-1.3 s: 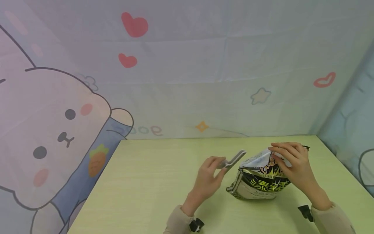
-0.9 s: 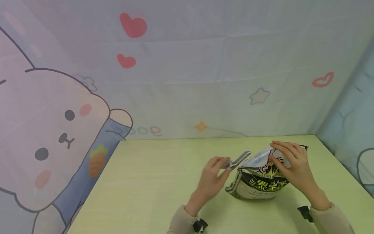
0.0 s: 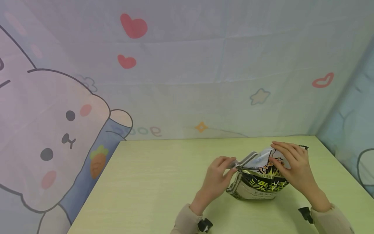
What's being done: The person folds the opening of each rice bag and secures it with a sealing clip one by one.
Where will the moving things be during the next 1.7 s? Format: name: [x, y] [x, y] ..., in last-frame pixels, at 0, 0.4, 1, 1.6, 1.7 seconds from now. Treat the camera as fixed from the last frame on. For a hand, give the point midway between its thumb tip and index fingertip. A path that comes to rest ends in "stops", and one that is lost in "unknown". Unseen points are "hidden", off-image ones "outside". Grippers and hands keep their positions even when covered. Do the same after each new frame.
gray and white sealing clip: [244, 161] [247, 160] [252, 160] stops

